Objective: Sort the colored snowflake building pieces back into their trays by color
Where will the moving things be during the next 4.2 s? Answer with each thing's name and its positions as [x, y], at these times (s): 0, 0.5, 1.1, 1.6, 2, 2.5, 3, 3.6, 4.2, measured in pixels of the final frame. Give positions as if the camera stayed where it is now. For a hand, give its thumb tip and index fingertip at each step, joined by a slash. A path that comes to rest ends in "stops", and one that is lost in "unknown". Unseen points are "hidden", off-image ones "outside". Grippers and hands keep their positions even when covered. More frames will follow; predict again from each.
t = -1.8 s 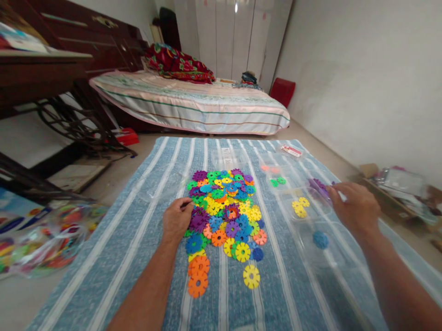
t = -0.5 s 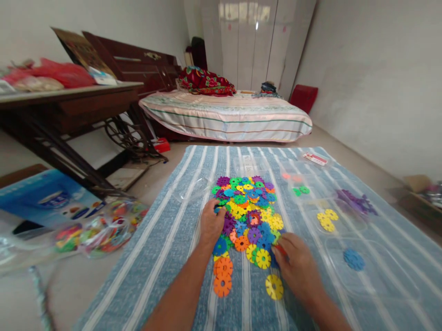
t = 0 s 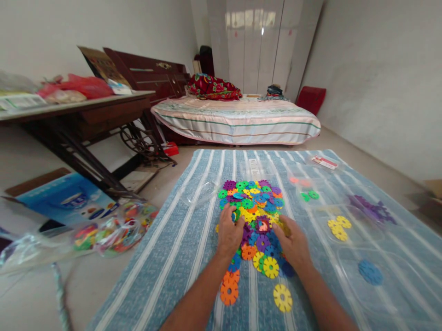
pile of colorful snowflake pieces: [254, 225] [256, 226] [258, 228] [257, 229] [258, 230] stops
left hand: [240, 217]/[238, 209] [260, 233]/[260, 219] [256, 225]/[257, 217] [236, 230]/[235, 220] [247, 241]/[243, 226] [247, 265]/[240, 240] [257, 285]/[249, 255] [271, 287]/[268, 252] [269, 260]/[261, 238]
right hand: [275, 225]/[278, 217] [280, 225]/[278, 217] [284, 224]/[279, 218] stops

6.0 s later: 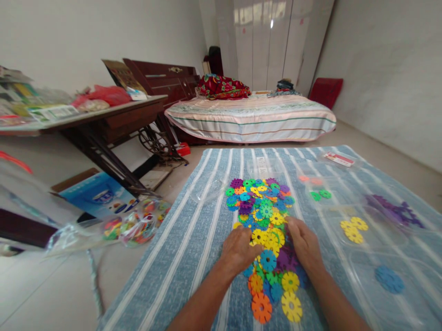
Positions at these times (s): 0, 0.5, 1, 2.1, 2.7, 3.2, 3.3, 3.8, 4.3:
left hand: [259, 246]/[252, 244] [261, 245]/[260, 237] [266, 229]/[268, 219] [248, 235]/[248, 222] [242, 217]/[239, 209] [247, 198]/[239, 194] unknown

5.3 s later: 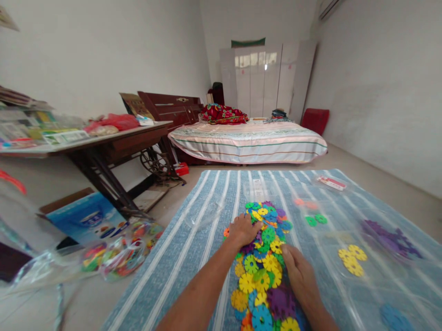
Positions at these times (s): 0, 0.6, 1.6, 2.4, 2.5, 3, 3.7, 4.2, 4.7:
pile of colorful snowflake pieces: [264, 262] [269, 266] [262, 271] stops
clear plastic tray: [203, 214] [203, 214] [203, 214] [203, 214] [203, 214] [205, 215] [217, 224] stops
left hand: [262, 222]/[252, 221] [273, 261]/[264, 244] [240, 285]/[240, 266] [242, 265]/[240, 245] [242, 264]/[242, 244] [210, 234]/[209, 225] [219, 239]/[220, 232] [256, 264]/[257, 243] [248, 245]/[252, 241]

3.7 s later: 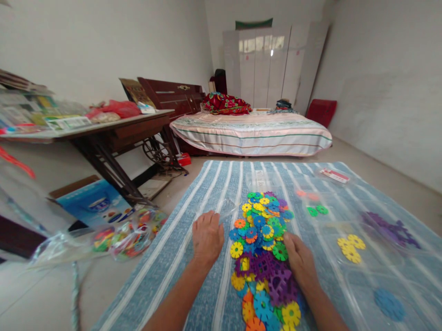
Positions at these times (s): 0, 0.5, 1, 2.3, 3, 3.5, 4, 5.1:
purple gear piece: hidden hidden hidden hidden [255, 252] [260, 250] [393, 211] hidden
left hand: [221, 225]/[221, 218] [255, 248]/[257, 229] [248, 231]/[252, 228] [241, 260]/[244, 253] [247, 255]/[245, 251] [268, 267]/[262, 226] [237, 235]/[234, 229] [260, 273]/[256, 253]
right hand: [286, 236]/[279, 238] [285, 236]/[279, 237] [286, 236]/[279, 238] [287, 236]/[280, 240] [285, 235]/[280, 228] [274, 259]/[261, 251] [395, 217]/[399, 216] [286, 283]/[282, 274]

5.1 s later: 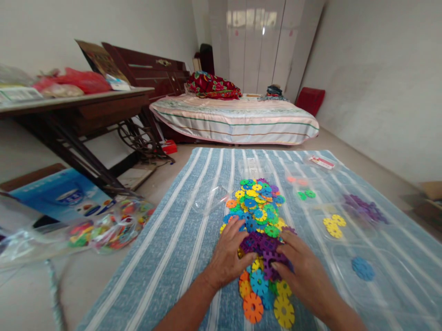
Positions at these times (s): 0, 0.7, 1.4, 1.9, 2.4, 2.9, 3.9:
bunch of purple gear pieces: [261, 246] [268, 248] [262, 247] [323, 218] [366, 198] hidden hidden
left hand: [254, 255]/[250, 238] [244, 237]/[245, 233] [251, 241]/[258, 238] [231, 224]/[228, 218] [232, 225]/[230, 218] [235, 218]/[235, 213] [236, 223]/[237, 218]
right hand: [279, 262]/[274, 255] [278, 256]/[276, 259] [266, 252]/[269, 252] unknown

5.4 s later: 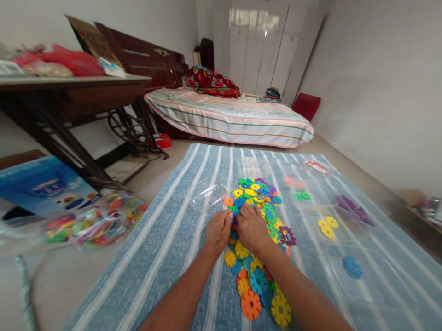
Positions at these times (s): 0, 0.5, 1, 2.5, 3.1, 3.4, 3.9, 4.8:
blue snowflake piece: [235, 216] [261, 223] [370, 289] stops
blue snowflake piece: hidden hidden hidden [261, 233] [364, 274] stops
orange snowflake piece: hidden [236, 225] [233, 222] [249, 224] [232, 219] [228, 217] [225, 218] [233, 221]
left hand: [231, 214]/[235, 214] [232, 215]/[235, 216] [238, 224]/[236, 215] [259, 226]/[252, 217] [234, 217]/[236, 212] [227, 215]/[231, 211] stops
right hand: [233, 224]/[236, 220] [265, 220]/[264, 226] [304, 263]/[303, 254] [266, 235]/[262, 235] [287, 267]/[285, 257] [235, 248]/[236, 240] [250, 242]/[246, 243] [229, 238]/[229, 225]

